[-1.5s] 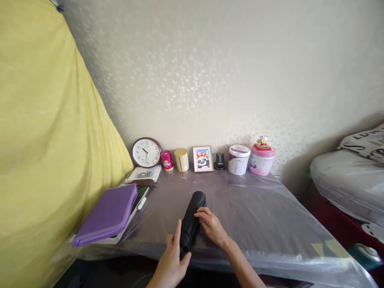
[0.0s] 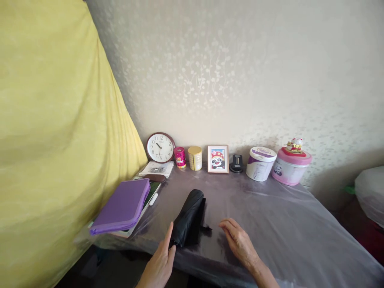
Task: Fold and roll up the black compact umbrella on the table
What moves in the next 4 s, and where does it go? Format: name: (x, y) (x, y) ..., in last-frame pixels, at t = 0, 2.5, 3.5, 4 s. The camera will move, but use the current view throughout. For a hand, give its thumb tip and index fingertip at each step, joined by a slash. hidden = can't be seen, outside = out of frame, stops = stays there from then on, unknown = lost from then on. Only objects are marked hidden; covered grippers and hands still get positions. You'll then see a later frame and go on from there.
black compact umbrella: (188, 218) (219, 222) (237, 235) (238, 238)
left hand: (171, 244)/(171, 226) (212, 254)/(213, 254) (211, 259)/(218, 229) (210, 263)/(220, 232)
right hand: (226, 227)/(219, 228) (237, 225)/(234, 231) (257, 230)/(242, 218) (239, 218)/(231, 216)

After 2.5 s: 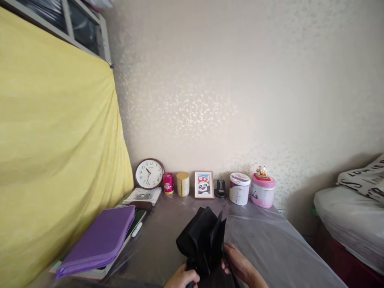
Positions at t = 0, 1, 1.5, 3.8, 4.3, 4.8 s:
black compact umbrella: (203, 242) (218, 254) (219, 258) (220, 260) (217, 255) (218, 259)
left hand: (196, 279)/(197, 282) outside/(202, 254) outside/(205, 258) unknown
right hand: (219, 246)/(217, 254) (234, 244)/(222, 234) (220, 236)/(213, 235) (220, 217)/(221, 221) (209, 251)/(204, 246) (217, 216)/(215, 218)

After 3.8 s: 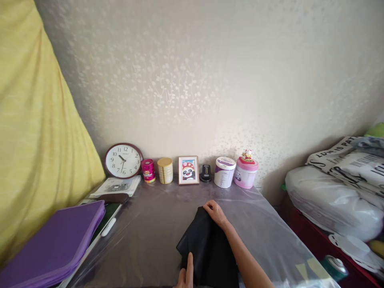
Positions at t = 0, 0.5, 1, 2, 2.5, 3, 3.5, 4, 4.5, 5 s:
black compact umbrella: (205, 246) (203, 243) (203, 245) (203, 246) (198, 242) (196, 242) stops
right hand: (206, 204)/(207, 207) (194, 244)/(189, 238) (203, 203)/(200, 204) (230, 247)/(229, 244) (203, 225)/(204, 218) (186, 228)/(189, 220) (182, 232)/(178, 230) (178, 241)/(173, 239) (187, 220)/(184, 219) (208, 201)/(206, 202)

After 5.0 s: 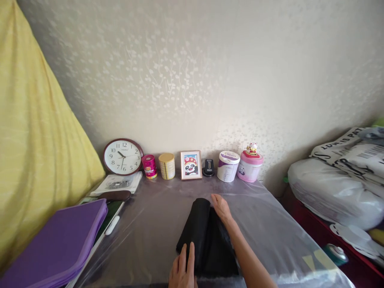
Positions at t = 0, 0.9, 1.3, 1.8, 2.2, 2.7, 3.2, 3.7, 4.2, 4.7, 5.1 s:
left hand: (181, 277)/(192, 245) (184, 274)/(190, 245) (183, 277)/(191, 244) (182, 280)/(190, 247) (184, 279)/(185, 241) (182, 281)/(190, 244) (182, 279)/(186, 243) (184, 275)/(186, 245) (188, 277)/(185, 244) (184, 275)/(180, 245) (179, 283)/(194, 240)
right hand: (213, 197)/(210, 197) (227, 222)/(224, 227) (219, 217)/(218, 222) (199, 208)/(200, 205) (194, 212)/(197, 207) (191, 234)/(186, 235) (195, 208)/(191, 209) (226, 208)/(222, 211) (218, 229)/(213, 225) (190, 227)/(186, 226) (188, 225)/(185, 227)

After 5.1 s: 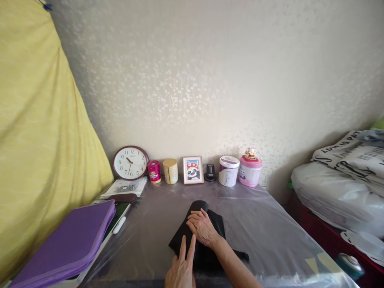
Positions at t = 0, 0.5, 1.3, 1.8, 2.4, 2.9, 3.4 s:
left hand: (181, 278)/(195, 237) (180, 275)/(192, 236) (182, 275)/(191, 236) (181, 280)/(192, 242) (181, 275)/(188, 236) (180, 276)/(188, 240) (179, 275)/(185, 241)
right hand: (189, 223)/(187, 226) (211, 202)/(208, 202) (217, 220)/(217, 223) (200, 207)/(202, 205) (192, 211)/(194, 206) (196, 223)/(190, 220) (198, 208)/(195, 203)

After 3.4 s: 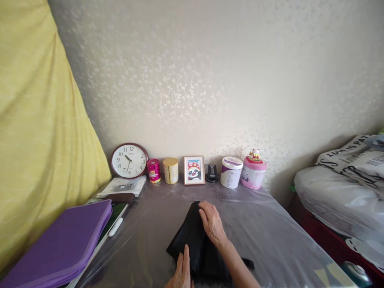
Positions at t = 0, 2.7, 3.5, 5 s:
black compact umbrella: (196, 238) (211, 243) (210, 246) (206, 242)
left hand: (180, 285)/(186, 247) (194, 278)/(188, 253) (194, 282)/(188, 254) (187, 282)/(202, 246)
right hand: (201, 212)/(198, 206) (242, 234)/(235, 240) (206, 217)/(205, 213) (201, 216)/(197, 216)

